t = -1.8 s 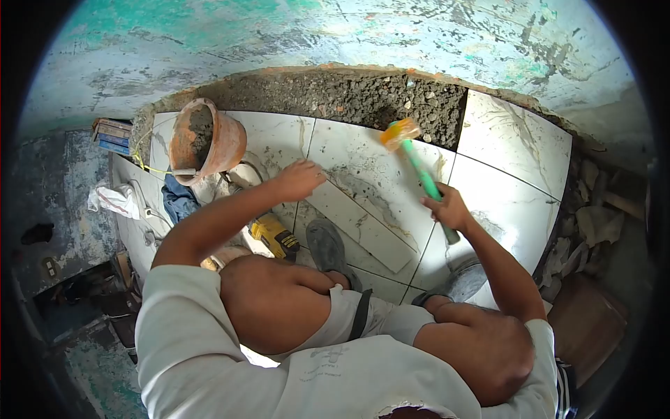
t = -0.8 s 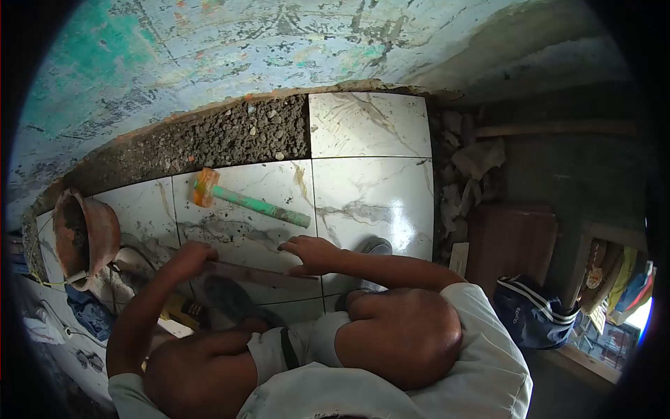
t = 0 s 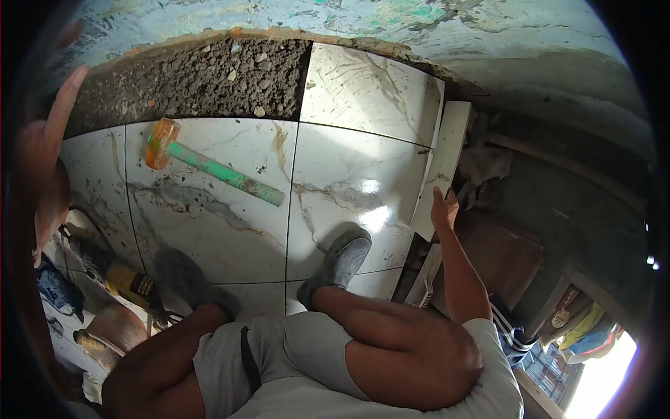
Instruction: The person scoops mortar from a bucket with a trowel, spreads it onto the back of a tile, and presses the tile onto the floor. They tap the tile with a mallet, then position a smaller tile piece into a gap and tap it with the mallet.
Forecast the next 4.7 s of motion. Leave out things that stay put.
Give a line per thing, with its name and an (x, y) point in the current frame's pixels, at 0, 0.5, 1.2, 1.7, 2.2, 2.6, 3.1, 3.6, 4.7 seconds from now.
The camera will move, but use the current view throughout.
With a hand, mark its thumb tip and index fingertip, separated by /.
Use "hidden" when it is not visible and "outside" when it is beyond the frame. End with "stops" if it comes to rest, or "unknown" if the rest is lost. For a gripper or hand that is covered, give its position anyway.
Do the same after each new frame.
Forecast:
narrow white tile strip: (443, 168) (448, 150) (449, 149) (448, 148) (449, 149) (447, 150) (406, 157) (345, 143) (349, 136)
right hand: (434, 189)/(439, 190) (440, 172)/(443, 173) (436, 165)/(447, 160) (436, 163)/(444, 161) (436, 164)/(444, 162) (437, 164)/(445, 162) (390, 180)/(403, 180) (322, 163)/(337, 166) (325, 160)/(342, 158)

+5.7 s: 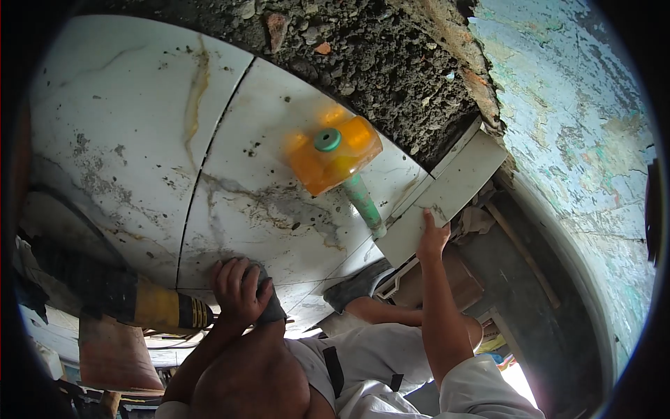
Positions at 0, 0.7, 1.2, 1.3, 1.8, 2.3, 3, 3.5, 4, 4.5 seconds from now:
mallet with orange head and green handle: (350, 180) (350, 180) (350, 180) (350, 180) (350, 180) (343, 188) (475, 207) (485, 193) (468, 175) (465, 170)
narrow white tile strip: (443, 196) (445, 197) (445, 197) (445, 195) (353, 276) (227, 282) (171, 203) (229, 225) stops
left hand: (267, 282)/(255, 270) (137, 114)/(96, 112) (146, 104)/(96, 110) (142, 107)/(93, 113) (351, 295)/(304, 234) (223, 232)/(119, 199) (176, 142)/(83, 101) (436, 199)/(455, 181) (441, 196)/(458, 179) (440, 192)/(454, 176)
right hand: (427, 209)/(434, 206) (426, 211)/(436, 207) (429, 209)/(435, 207) (428, 212)/(432, 212) (325, 315)/(326, 282) (356, 237)/(363, 211) (455, 241)/(455, 228) (467, 220)/(470, 212) (454, 208)/(451, 204) (448, 207)/(447, 203)

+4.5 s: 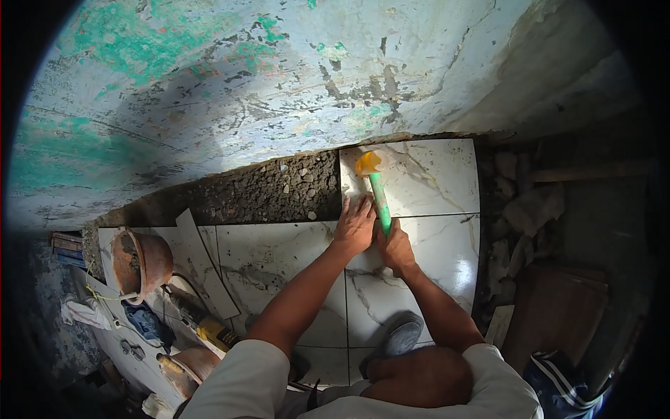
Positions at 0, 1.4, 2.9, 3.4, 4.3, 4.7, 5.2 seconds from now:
mallet with orange head and green handle: (377, 189) (415, 192) (418, 191) (414, 185) (426, 180) (424, 236) (389, 272)
left hand: (370, 224)/(373, 202) (375, 217)/(385, 195) (387, 215)/(397, 182) (395, 192)/(396, 179) (385, 214)/(399, 178) (385, 215)/(399, 177) unknown
right hand: (380, 230)/(388, 227) (408, 228)/(416, 229) (416, 229)/(425, 225) (417, 225)/(426, 222) (428, 221)/(438, 218) (422, 279)/(425, 275) (450, 220)/(469, 205)

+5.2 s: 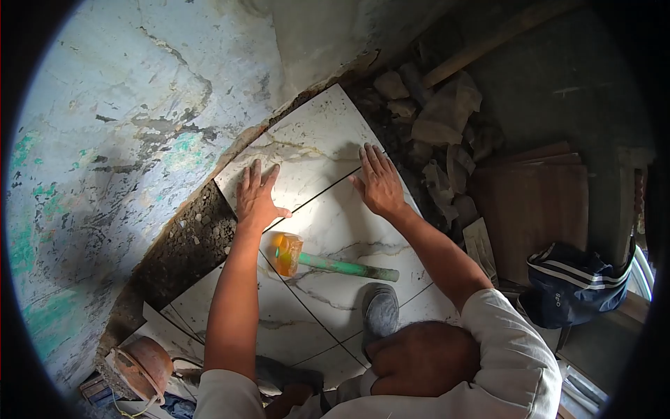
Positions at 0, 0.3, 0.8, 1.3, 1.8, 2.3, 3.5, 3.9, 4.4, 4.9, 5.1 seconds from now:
mallet with orange head and green handle: (320, 263) (320, 263) (333, 269) (408, 170) (370, 149) (356, 133) (369, 158) (345, 143) (308, 153) (307, 167) (312, 178)
right hand: (349, 182)/(363, 154) (346, 174)/(360, 143) (364, 285)/(361, 267) (417, 217)/(424, 206) (396, 189)/(401, 176) (382, 175)/(388, 163) (392, 196)/(399, 184) (370, 186)/(378, 173) (339, 194)/(344, 182) (336, 202)/(342, 187) (341, 213)/(347, 196)

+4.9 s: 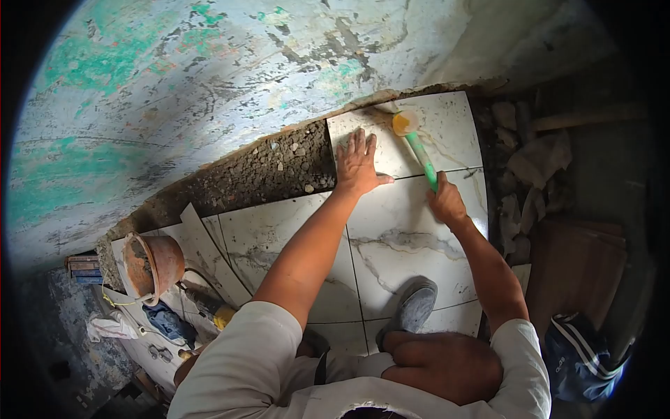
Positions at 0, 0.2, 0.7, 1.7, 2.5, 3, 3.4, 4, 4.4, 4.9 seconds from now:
mallet with orange head and green handle: (417, 148) (417, 159) (432, 147) (336, 271) (313, 295) stops
narrow white tile strip: (213, 257) (213, 257) (213, 257) (213, 257) (206, 257) (216, 268) (208, 272) (341, 227) (339, 201) (338, 192)
left hand: (390, 179)/(372, 134) (387, 181)/(373, 135) (384, 181)/(374, 139) (262, 254)/(256, 238) (230, 264)/(203, 262) (255, 299)/(222, 273) (198, 254)/(211, 225) (206, 236)/(206, 225) (230, 251)/(224, 244) (235, 247)/(224, 241)
right hand: (430, 189)/(440, 179) (431, 200)/(441, 188) (439, 197)/(447, 191) (360, 306)/(364, 295) (367, 286)/(371, 262) (234, 289)/(245, 276) (248, 294)/(252, 280) (360, 235)/(376, 231) (358, 205)/(373, 203) (352, 198)/(371, 197)

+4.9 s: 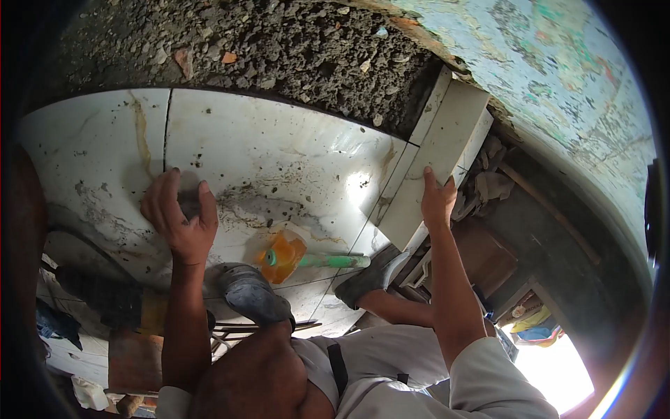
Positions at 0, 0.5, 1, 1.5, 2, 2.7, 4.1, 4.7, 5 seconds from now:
narrow white tile strip: (435, 162) (437, 159) (438, 158) (439, 161) (439, 161) (437, 165) (439, 165) (472, 186) (471, 178)
right hand: (429, 168)/(435, 172) (432, 163)/(439, 165) (432, 163)/(440, 165) (431, 165)/(439, 168) (431, 166)/(440, 168) (427, 171)/(437, 172) (427, 172)/(436, 174) (469, 186)/(474, 186) (469, 179)/(474, 179)

